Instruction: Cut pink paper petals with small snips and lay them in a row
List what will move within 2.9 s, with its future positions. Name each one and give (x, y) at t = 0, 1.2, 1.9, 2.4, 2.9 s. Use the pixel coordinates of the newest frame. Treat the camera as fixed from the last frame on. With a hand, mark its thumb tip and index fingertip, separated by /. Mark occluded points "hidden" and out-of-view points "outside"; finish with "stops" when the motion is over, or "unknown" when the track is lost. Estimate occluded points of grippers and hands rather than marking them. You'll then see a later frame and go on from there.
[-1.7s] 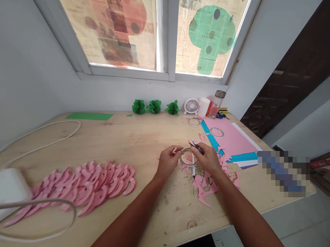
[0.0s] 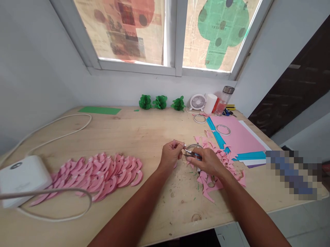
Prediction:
small dark snips: (193, 154) (202, 146) (199, 148) (198, 149) (208, 142)
curved pink paper petal: (176, 161) (183, 157) (186, 161) (187, 163) (197, 154)
left hand: (185, 144)/(184, 148) (187, 143)/(194, 147) (189, 143)/(198, 155) (189, 144)/(200, 155) (195, 148)/(196, 147)
right hand: (189, 158)/(192, 160) (194, 150)/(197, 153) (191, 154)/(192, 155) (190, 155)/(191, 155) (200, 145)/(202, 147)

